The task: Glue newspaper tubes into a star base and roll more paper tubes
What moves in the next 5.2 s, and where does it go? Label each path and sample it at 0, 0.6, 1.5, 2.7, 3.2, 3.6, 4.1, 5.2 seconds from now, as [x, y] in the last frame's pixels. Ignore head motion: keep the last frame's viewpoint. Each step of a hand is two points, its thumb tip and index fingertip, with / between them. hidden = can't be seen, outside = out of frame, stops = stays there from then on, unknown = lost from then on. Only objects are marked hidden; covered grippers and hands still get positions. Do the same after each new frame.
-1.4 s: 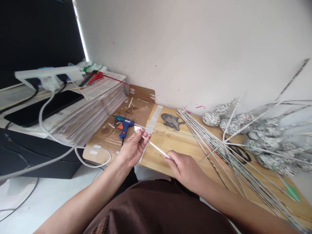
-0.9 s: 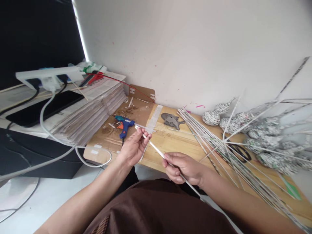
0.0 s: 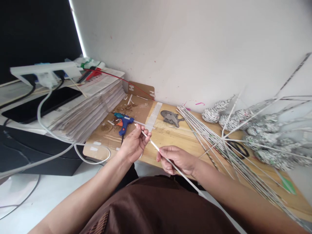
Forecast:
white rolled paper tube: [168, 161] [161, 151] [155, 146] [163, 154] [163, 151] [164, 152] [163, 151] [160, 155]
left hand: [139, 125]/[143, 129] [129, 119]/[134, 124] [134, 122]/[138, 128] [129, 119]/[134, 124] [123, 117]/[128, 122] stops
right hand: [160, 149]/[160, 159] [166, 154]/[165, 165] [158, 151]/[159, 156] [161, 147]/[158, 162] [169, 155]/[169, 165] [173, 155]/[173, 165] [170, 156]/[167, 165] [165, 156]/[165, 169]

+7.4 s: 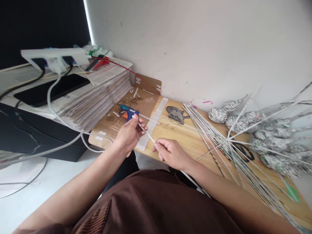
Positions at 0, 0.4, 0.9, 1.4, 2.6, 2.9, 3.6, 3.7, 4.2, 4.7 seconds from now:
white rolled paper tube: [154, 141] [152, 138] [155, 145] [155, 141] [167, 156] [162, 151] [150, 133] [150, 134] [160, 148] [162, 149]
left hand: [139, 114]/[142, 121] [138, 114]/[141, 121] [136, 113]/[140, 119] [136, 112]/[141, 120] [139, 114]/[142, 120] [138, 114]/[143, 120] [135, 113]/[141, 118] [135, 113]/[142, 118] [132, 112]/[139, 117] [134, 114]/[140, 119]
right hand: [155, 144]/[155, 152] [153, 141]/[153, 148] [158, 146]/[158, 156] [155, 144]/[156, 150] [150, 133]/[150, 143] [150, 133]/[151, 144] [151, 134]/[151, 142] [151, 135]/[152, 145] [151, 139]/[149, 146] [151, 135]/[150, 144]

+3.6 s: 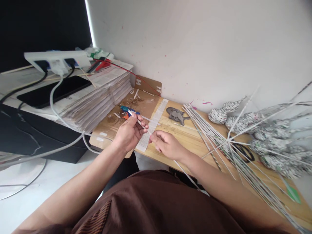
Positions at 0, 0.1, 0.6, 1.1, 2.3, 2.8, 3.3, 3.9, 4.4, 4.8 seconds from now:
white rolled paper tube: [151, 134] [151, 135] [161, 149] [163, 150] [156, 142] [155, 141] [161, 145] [159, 147] [161, 146] [164, 147]
left hand: [136, 114]/[141, 119] [136, 114]/[142, 119] [133, 113]/[139, 118] [135, 115]/[141, 120] [133, 115]/[139, 119] [132, 115]/[137, 119] [129, 113]/[135, 117] [131, 114]/[137, 119] [130, 114]/[136, 118] [127, 111]/[133, 116]
right hand: [152, 135]/[152, 143] [152, 136]/[152, 145] [151, 140]/[149, 147] [152, 135]/[150, 145] [159, 146]/[158, 154] [157, 146]/[158, 149] [165, 148]/[162, 156] [163, 150]/[163, 156] [163, 153]/[164, 155] [169, 152]/[166, 159]

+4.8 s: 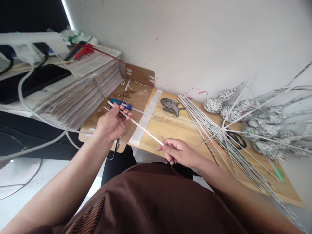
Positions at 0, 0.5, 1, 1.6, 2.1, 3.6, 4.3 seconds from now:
white rolled paper tube: [157, 140] [162, 141] [162, 142] [161, 144] [162, 148] [159, 146] [160, 143]
left hand: [116, 104]/[122, 109] [113, 102]/[119, 106] [111, 101]/[118, 105] [113, 103]/[119, 106] [116, 106]/[122, 109] [129, 109]/[133, 114] [128, 109]/[132, 113]
right hand: [163, 145]/[161, 152] [173, 145]/[169, 157] [173, 152]/[169, 160] [169, 151]/[166, 159] [166, 151]/[165, 162] [155, 139]/[156, 150] [153, 135]/[151, 146]

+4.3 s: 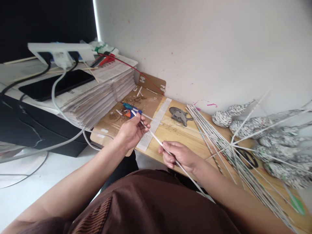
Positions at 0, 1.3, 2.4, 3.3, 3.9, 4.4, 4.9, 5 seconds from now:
white rolled paper tube: [168, 151] [167, 152] [158, 141] [171, 154] [159, 140] [169, 153] [160, 142] [170, 154]
left hand: [140, 115]/[144, 120] [149, 121]/[151, 126] [149, 123]/[153, 128] [149, 121]/[152, 125] stops
right hand: [162, 143]/[159, 154] [159, 138]/[158, 150] [159, 142]/[159, 150] [163, 140]/[161, 152] [159, 143]/[161, 150] [159, 138]/[156, 147] [161, 142]/[161, 152] [163, 142]/[160, 153]

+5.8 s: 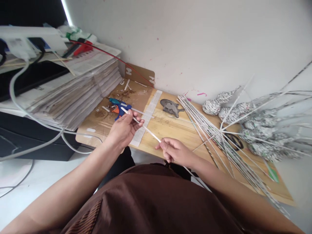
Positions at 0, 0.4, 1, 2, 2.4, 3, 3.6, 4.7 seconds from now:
white rolled paper tube: [157, 138] [153, 138] [159, 149] [163, 147] [160, 141] [154, 138] [159, 145] [160, 148]
left hand: [132, 111]/[137, 115] [135, 115]/[140, 119] [136, 116]/[140, 121] [124, 110]/[130, 113] [123, 110]/[129, 113] [130, 113]/[133, 117] [133, 114]/[136, 119] [139, 117]/[143, 123]
right hand: [162, 141]/[159, 150] [156, 140]/[157, 151] [149, 136]/[149, 143] [159, 138]/[158, 149] [166, 146]/[165, 152] [155, 142]/[156, 148] [152, 135]/[151, 146] [150, 134]/[150, 144]

